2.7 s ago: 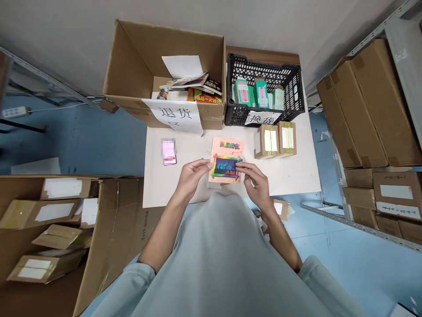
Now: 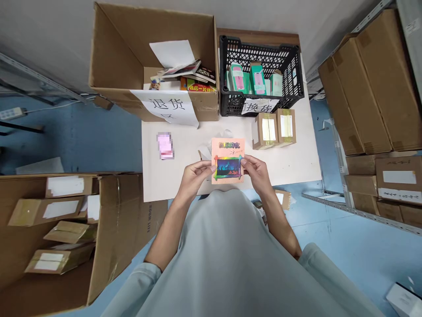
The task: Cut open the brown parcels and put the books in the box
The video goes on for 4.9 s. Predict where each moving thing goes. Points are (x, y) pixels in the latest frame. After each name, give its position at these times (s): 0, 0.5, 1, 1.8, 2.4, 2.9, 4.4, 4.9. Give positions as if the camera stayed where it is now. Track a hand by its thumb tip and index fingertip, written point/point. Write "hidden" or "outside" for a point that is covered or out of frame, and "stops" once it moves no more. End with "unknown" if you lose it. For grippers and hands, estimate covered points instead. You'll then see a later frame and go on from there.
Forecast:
pink book: (228, 160) (220, 160) (215, 162) (217, 152) (218, 151) (227, 146) (201, 147) (174, 55)
left hand: (220, 167)/(217, 166) (211, 165)/(207, 163) (203, 162)/(195, 163) (206, 150)/(200, 154) (202, 142)/(203, 146) (230, 163)/(236, 161) (189, 140)/(193, 138) (133, 58)/(137, 53)
right hand: (240, 159)/(234, 158) (232, 160)/(228, 157) (229, 160)/(224, 158) (227, 147)/(229, 153) (233, 143)/(227, 151) (217, 145)/(215, 154) (207, 142)/(212, 148) (212, 66)/(210, 70)

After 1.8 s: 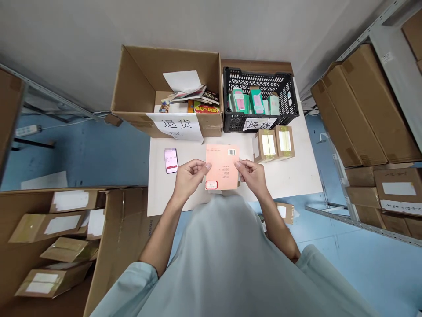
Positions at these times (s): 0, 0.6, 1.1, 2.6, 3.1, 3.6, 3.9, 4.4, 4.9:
pink book: (222, 167) (223, 167) (230, 161) (210, 165) (189, 95) stops
white packing paper: (217, 166) (217, 166) (217, 166) (217, 166) (217, 166) (223, 167) (227, 169) (221, 175) (225, 181)
left hand: (213, 166)/(208, 170) (210, 159)/(210, 162) (235, 177)/(240, 175) (197, 156)/(200, 154) (159, 95)/(160, 89) (215, 177)/(212, 161) (215, 173)/(217, 175) (227, 183)/(223, 179) (220, 184)/(227, 176)
right hand: (232, 163)/(233, 168) (238, 160)/(231, 166) (222, 160)/(220, 169) (213, 157)/(217, 162) (220, 97)/(218, 98) unknown

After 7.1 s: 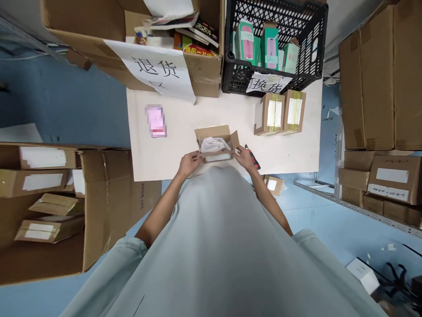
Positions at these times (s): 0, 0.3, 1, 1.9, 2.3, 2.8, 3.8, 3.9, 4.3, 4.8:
small brown parcel with clear tape: (216, 145) (218, 155) (219, 145) (215, 158) (214, 157) (208, 157) (216, 156) (217, 155) (226, 152) (229, 152)
red and black utility knife: (253, 158) (253, 158) (253, 158) (248, 153) (249, 153) (220, 160) (241, 162) (241, 161) (249, 161) (259, 150)

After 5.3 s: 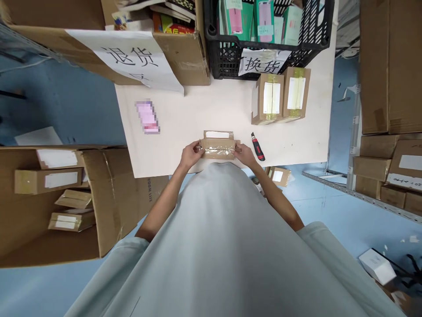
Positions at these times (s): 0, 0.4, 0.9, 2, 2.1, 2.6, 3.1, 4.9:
white packing paper: hidden hidden (217, 146) (215, 154) hidden hidden hidden (304, 221)
small brown parcel with clear tape: (218, 145) (217, 145) (217, 147) (215, 147) (215, 147) (215, 146) (213, 145) (305, 222)
left hand: (204, 149)/(204, 143) (203, 148)/(204, 141) (202, 150)/(204, 142) (204, 157)/(199, 146) (203, 155)/(197, 142) (201, 153)/(196, 137) (198, 152)/(191, 141) (290, 211)/(295, 206)
right hand: (231, 150)/(231, 146) (233, 147)/(233, 137) (234, 144)/(232, 139) (228, 151)/(227, 142) (228, 152)/(227, 143) (228, 153)/(232, 144) (227, 149)/(231, 146) (307, 237)/(304, 233)

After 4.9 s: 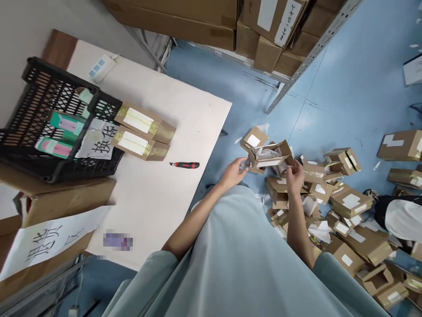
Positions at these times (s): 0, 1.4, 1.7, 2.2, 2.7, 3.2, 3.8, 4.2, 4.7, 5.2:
brown parcel with yellow tape: (140, 145) (137, 143) (135, 153) (143, 174) (153, 196) (167, 197) (167, 198) (167, 195) (158, 201) (171, 199)
left hand: (246, 169)/(247, 160) (148, 216)/(149, 210) (130, 227)/(133, 220) (140, 197)/(133, 192) (149, 216)/(145, 213) (171, 216)/(161, 214) (157, 215)/(161, 213) (172, 214)/(169, 212) (150, 225)/(154, 221) (169, 223)/(166, 219)
right hand: (286, 164)/(289, 159) (133, 153)/(149, 147) (138, 155)/(152, 155) (139, 168)/(151, 165) (152, 183)/(166, 182) (177, 187)/(173, 178) (160, 185)/(170, 183) (177, 187)/(178, 184) (155, 189)/(164, 184) (181, 187)/(177, 181)

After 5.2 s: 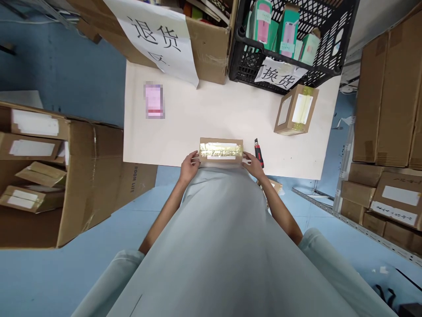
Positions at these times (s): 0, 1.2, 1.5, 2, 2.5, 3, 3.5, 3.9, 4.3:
brown parcel with yellow tape: (221, 151) (221, 141) (220, 146) (227, 145) (230, 145) (209, 145) (199, 145) (220, 148) (221, 156)
left hand: (200, 160)/(199, 152) (206, 155)/(202, 148) (200, 147)/(197, 145) (215, 150)/(216, 144) (221, 148)/(221, 145) (188, 146)/(186, 145) (180, 151)/(176, 154) (200, 149)/(199, 149) (202, 167)/(200, 165)
right hand: (240, 161)/(240, 152) (238, 151)/(239, 147) (238, 144)/(239, 146) unknown

